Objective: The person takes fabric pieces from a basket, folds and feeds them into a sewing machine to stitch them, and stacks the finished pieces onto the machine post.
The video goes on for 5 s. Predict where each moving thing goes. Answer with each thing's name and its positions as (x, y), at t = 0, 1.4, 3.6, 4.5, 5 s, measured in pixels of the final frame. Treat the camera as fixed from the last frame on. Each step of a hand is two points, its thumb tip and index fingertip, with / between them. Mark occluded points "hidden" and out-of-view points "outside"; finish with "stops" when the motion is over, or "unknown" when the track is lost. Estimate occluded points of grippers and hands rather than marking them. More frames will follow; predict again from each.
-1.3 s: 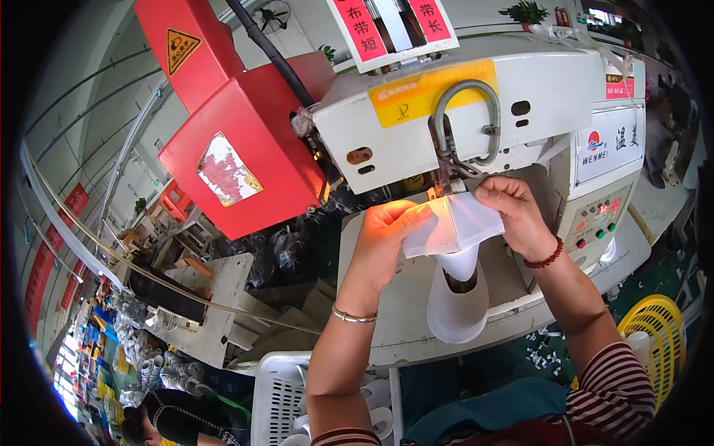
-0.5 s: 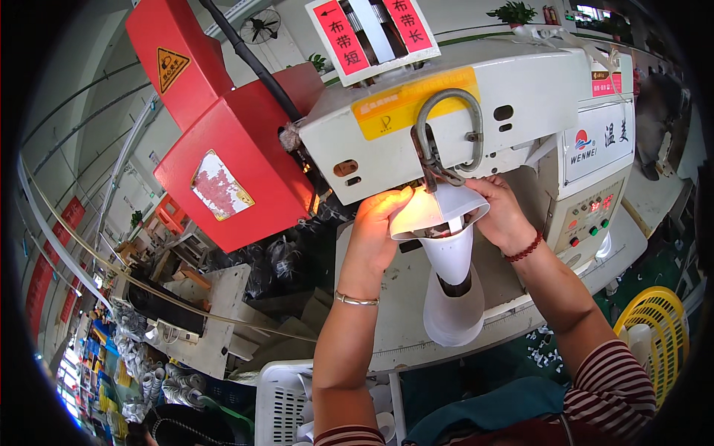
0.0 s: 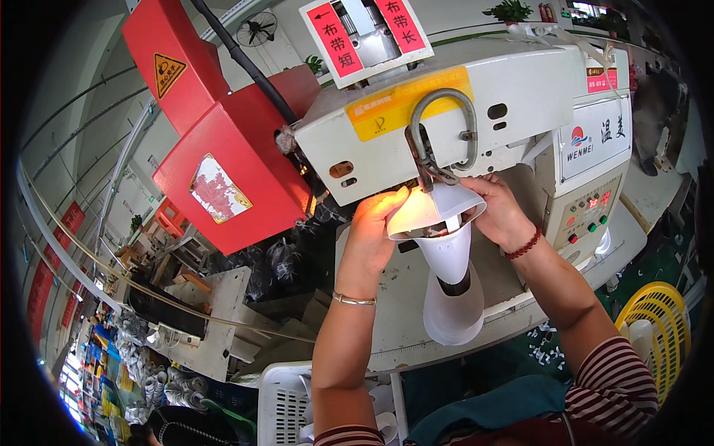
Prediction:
white fabric shoe upper: (441, 226) (453, 290) (435, 295) stops
white fabric shoe upper: hidden hidden (397, 392) (418, 345) (412, 332)
white fabric shoe upper: hidden hidden (367, 372) (340, 443) (411, 411)
left hand: (398, 190)/(414, 191) (417, 235)/(429, 230) (376, 414)/(371, 402) (297, 401)/(307, 399) (403, 333)/(395, 325)
right hand: (462, 177)/(460, 182) (465, 226)/(457, 231) (419, 369)/(402, 356) (425, 333)/(416, 315) (424, 336)/(421, 301)

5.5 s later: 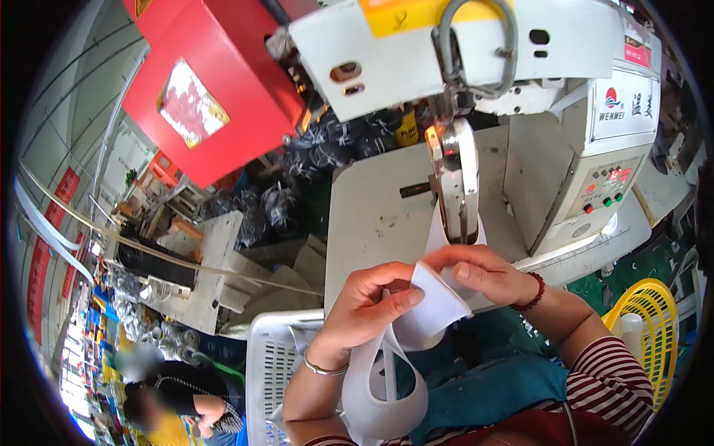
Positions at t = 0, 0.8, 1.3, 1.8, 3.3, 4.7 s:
white fabric shoe upper: (431, 307) (457, 172) (455, 166) (454, 172) (463, 246) hidden
white fabric shoe upper: (383, 390) (401, 277) (408, 257) (400, 257) (408, 284) (440, 271)
left hand: (416, 298)/(423, 280) (425, 140)/(427, 149) (412, 127)/(423, 132) (407, 127)/(419, 133) (433, 201)/(434, 176) (385, 219)/(413, 206)
right hand: (453, 270)/(435, 252) (488, 131)/(478, 128) (483, 122)/(480, 126) (482, 121)/(481, 125) (474, 171)/(468, 178) (450, 244)/(437, 251)

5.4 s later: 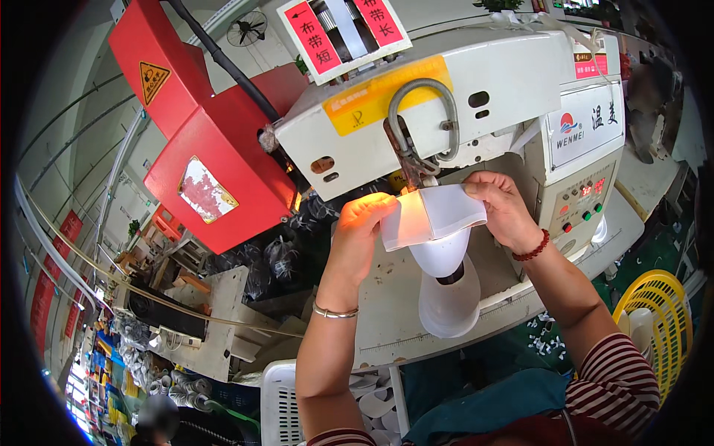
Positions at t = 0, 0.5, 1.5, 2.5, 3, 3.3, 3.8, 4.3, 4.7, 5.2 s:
white fabric shoe upper: (435, 226) (431, 222) (431, 227) (446, 277) (445, 289) stops
white fabric shoe upper: hidden hidden hidden hidden hidden hidden outside (348, 398) (426, 372) (453, 296)
left hand: (389, 200)/(392, 214) (381, 187)/(394, 192) (384, 183)/(397, 189) (408, 230)/(417, 221) (422, 257)/(418, 245) (344, 380)/(336, 372) outside (320, 386)/(332, 382) (382, 379)/(408, 355) (429, 286)/(438, 273)
right hand: (471, 185)/(462, 191) (464, 170)/(458, 179) (465, 171)/(458, 179) (457, 222)/(450, 233) (478, 225)/(473, 220) (511, 265)/(507, 259) (459, 347)/(450, 350) (394, 377)/(374, 365) (432, 344)/(411, 314) (470, 261)/(463, 266)

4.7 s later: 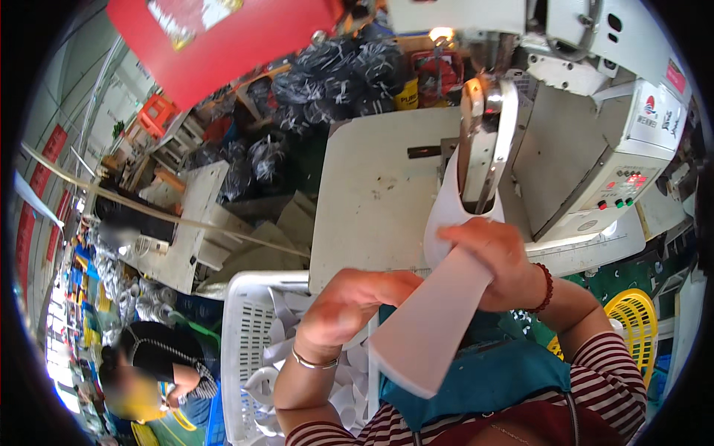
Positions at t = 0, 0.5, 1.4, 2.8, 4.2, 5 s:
white fabric shoe upper: (430, 321) (513, 225) (510, 119) (488, 159) (463, 231) (463, 231)
left hand: (393, 330)/(431, 302) (483, 214)/(488, 201) (445, 88)/(454, 97) (434, 86)/(449, 98) (384, 246)/(371, 228) (252, 374)/(250, 374)
right hand: (449, 289)/(440, 246) (526, 199)/(513, 202) (524, 92)/(516, 94) (509, 93)/(499, 98) (520, 168)/(514, 159) (524, 248)/(518, 237)

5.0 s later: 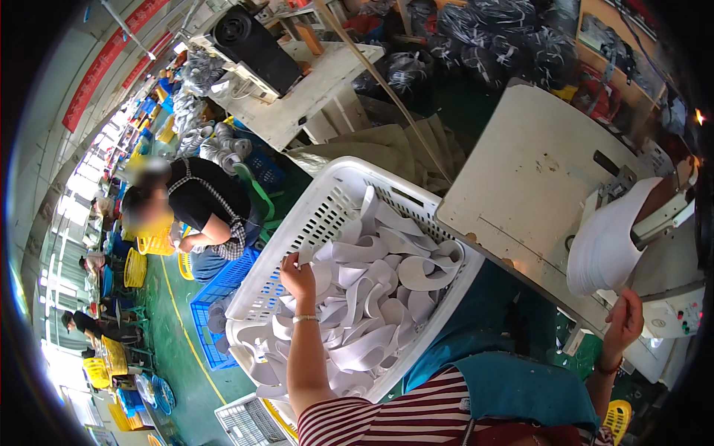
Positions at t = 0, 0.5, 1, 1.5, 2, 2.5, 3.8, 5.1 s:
white fabric shoe upper: (312, 273) (516, 309) (598, 284) (633, 327) (693, 250) (691, 209) (680, 204) (607, 247)
left hand: (302, 263)/(299, 262) (489, 298)/(498, 267) (568, 301)/(604, 237) (644, 282)/(653, 252) (684, 214)/(677, 214) (678, 143)/(672, 156) (668, 124)/(671, 145) (618, 195)/(612, 186)
right hand: (622, 301)/(624, 289) (505, 339)/(506, 308) (569, 328)/(587, 293) (633, 323)/(617, 312) (695, 244)/(689, 241) (699, 197)/(695, 192) (696, 187)/(689, 182) (652, 218)/(649, 213)

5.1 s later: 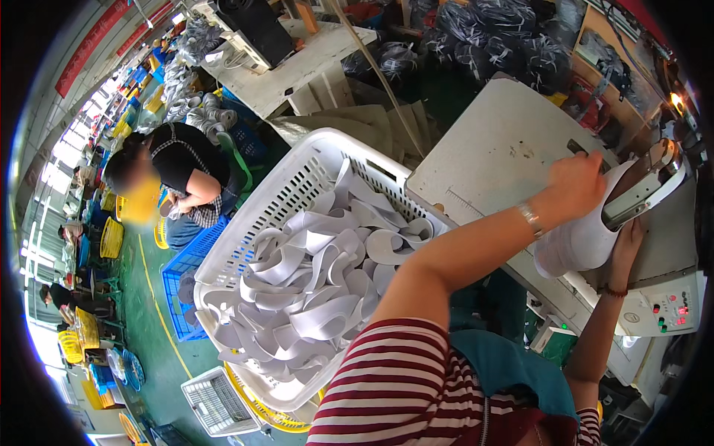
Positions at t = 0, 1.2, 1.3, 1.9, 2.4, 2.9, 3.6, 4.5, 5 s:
white fabric shoe upper: hidden (335, 259) (345, 252) (441, 240) (450, 267) (491, 287) (496, 308) (567, 289) (592, 338)
white fabric shoe upper: hidden (267, 285) (275, 274) (396, 242) (401, 261) (417, 258) (401, 269) (511, 241) (453, 159)
left hand: (594, 181)/(589, 171) (333, 289)/(334, 286) (351, 283)/(353, 281) (410, 216)/(413, 199) (396, 248)/(401, 234) (409, 236)/(410, 224) (392, 257)/(384, 251) (514, 216)/(513, 205) (422, 136)/(439, 131)
right hand: (630, 215)/(628, 210) (500, 282)/(503, 276) (481, 282)/(483, 271) (445, 248)/(436, 241) (457, 272)/(448, 272) (502, 301)/(499, 292) (507, 323)/(504, 312) (574, 316)/(567, 291) (601, 366)/(604, 351)

